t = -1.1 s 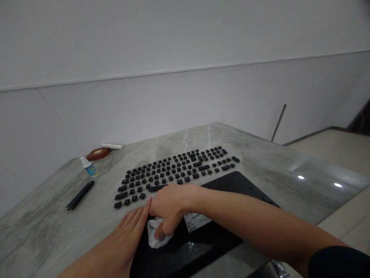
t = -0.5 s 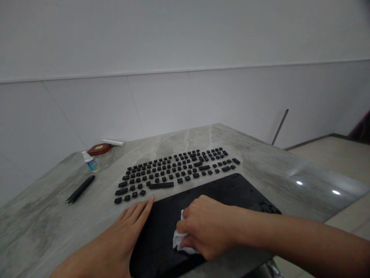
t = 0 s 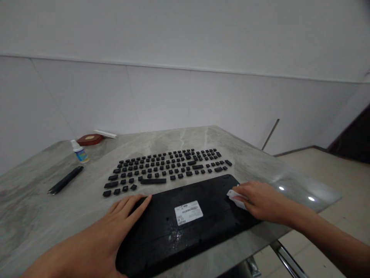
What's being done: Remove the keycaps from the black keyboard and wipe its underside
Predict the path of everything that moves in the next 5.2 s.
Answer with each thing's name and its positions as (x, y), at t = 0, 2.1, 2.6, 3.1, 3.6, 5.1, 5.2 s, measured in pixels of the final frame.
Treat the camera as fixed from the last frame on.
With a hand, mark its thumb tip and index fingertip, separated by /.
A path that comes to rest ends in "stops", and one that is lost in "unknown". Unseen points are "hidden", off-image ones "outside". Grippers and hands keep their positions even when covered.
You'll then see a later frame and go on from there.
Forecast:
white cleaning wipe: hidden (249, 211) (206, 245) (198, 252) outside (99, 258) (98, 257)
black keyboard body: (190, 217) (190, 217) (190, 217) (185, 217) (182, 216) (185, 232) (185, 233)

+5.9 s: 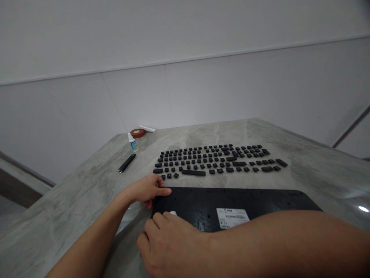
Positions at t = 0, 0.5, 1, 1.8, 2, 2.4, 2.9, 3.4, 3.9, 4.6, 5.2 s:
white cleaning wipe: (172, 215) (180, 214) hidden hidden hidden hidden hidden hidden hidden hidden hidden
black keyboard body: (234, 222) (228, 204) (226, 212) (237, 219) stops
long black spacebar keycap: (194, 172) (194, 172) (194, 172) (192, 172) (191, 173) (191, 174) (193, 172) (191, 172) (190, 173) (190, 183) (190, 181)
left hand: (174, 193)/(163, 191) (171, 192)/(159, 191) (169, 192)/(159, 191) (175, 173)/(178, 175) (176, 174)/(179, 175) (177, 175)/(179, 177) (169, 168)/(175, 170) (173, 172)/(174, 173) (180, 175)/(181, 173) (182, 179)/(185, 179) (177, 176)/(180, 176)
right hand: (139, 258)/(145, 245) (146, 243)/(152, 233) (160, 253)/(162, 233) (195, 171)/(196, 171) (194, 172)/(194, 172) (194, 173)/(196, 175) (200, 161)/(198, 162) (200, 175)/(202, 175) (197, 168)/(198, 168) (203, 173)/(201, 171) (199, 184)/(200, 179)

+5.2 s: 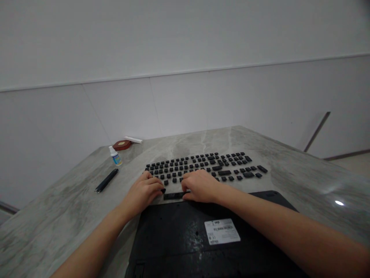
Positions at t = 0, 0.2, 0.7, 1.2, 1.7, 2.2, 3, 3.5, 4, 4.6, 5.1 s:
white cleaning wipe: hidden hidden hidden hidden hidden hidden hidden hidden hidden (185, 219) (187, 237)
long black spacebar keycap: (175, 195) (178, 196) (179, 196) (179, 188) stops
left hand: (161, 192)/(165, 191) (162, 193)/(164, 192) (163, 193)/(165, 191) (160, 190)/(161, 188) (162, 192)/(160, 193) (164, 193)/(162, 194) (162, 192)/(163, 193) (160, 188)/(162, 189) (162, 185)/(164, 187) (176, 210)/(178, 218) (178, 229)/(177, 236)
right hand: (185, 198)/(186, 192) (187, 192)/(187, 189) (190, 196)/(191, 194) (189, 188)/(186, 189) (188, 187)/(187, 189) (189, 187)/(187, 189) (187, 186)/(186, 188) (186, 184)/(187, 184) (183, 174)/(185, 179) (193, 165)/(192, 169) (198, 181)/(201, 180)

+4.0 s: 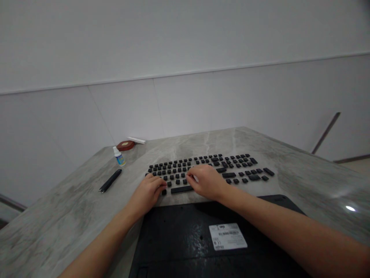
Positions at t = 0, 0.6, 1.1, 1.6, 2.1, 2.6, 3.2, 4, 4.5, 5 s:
white cleaning wipe: hidden (189, 223) (191, 241) (190, 240) (187, 234) (188, 236) (188, 235) (187, 236) (188, 237) (189, 239)
left hand: (165, 187)/(167, 189) (180, 213)/(182, 221) (182, 232)/(181, 240) (181, 233)/(181, 239) (182, 232)/(182, 240) (181, 233)/(181, 239) (181, 232)/(180, 239) (180, 231)/(183, 237) (181, 231)/(182, 239) (182, 232)/(180, 240)
right hand: (187, 176)/(189, 181) (196, 167)/(195, 171) (201, 183)/(204, 182) (200, 186)/(202, 185) (201, 189)/(200, 186) (211, 181)/(210, 180) (214, 184)/(208, 181) (215, 186)/(208, 183) (205, 191)/(201, 183) (202, 189)/(200, 183)

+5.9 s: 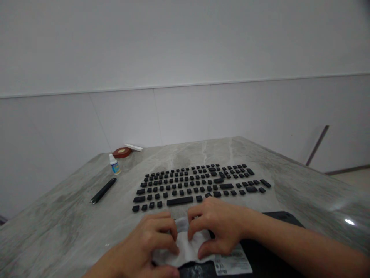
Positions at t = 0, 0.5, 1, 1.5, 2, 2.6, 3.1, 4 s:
white cleaning wipe: (185, 244) (185, 246) (188, 239) (184, 236) (183, 242) (180, 245) (179, 248) (185, 240)
left hand: (180, 265)/(180, 260) (169, 256)/(180, 254) (175, 246)/(177, 251) (172, 228)/(177, 234) (174, 251)/(179, 244) (172, 258)/(175, 251) (176, 259)/(177, 253) (175, 237)/(180, 239)
right hand: (199, 260)/(190, 243) (209, 258)/(188, 245) (214, 258)/(197, 245) (204, 225)/(190, 223) (198, 250)/(191, 241) (196, 249)/(187, 243) (197, 247)/(190, 244) (197, 234)/(186, 232)

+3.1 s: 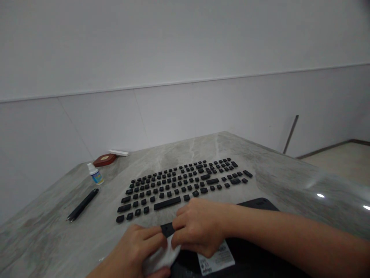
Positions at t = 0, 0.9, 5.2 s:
white cleaning wipe: (165, 254) (171, 244) outside
left hand: (162, 266)/(163, 259) (160, 243)/(166, 244) (162, 246)/(168, 248)
right hand: (183, 249)/(177, 247) (184, 235)/(172, 235) outside

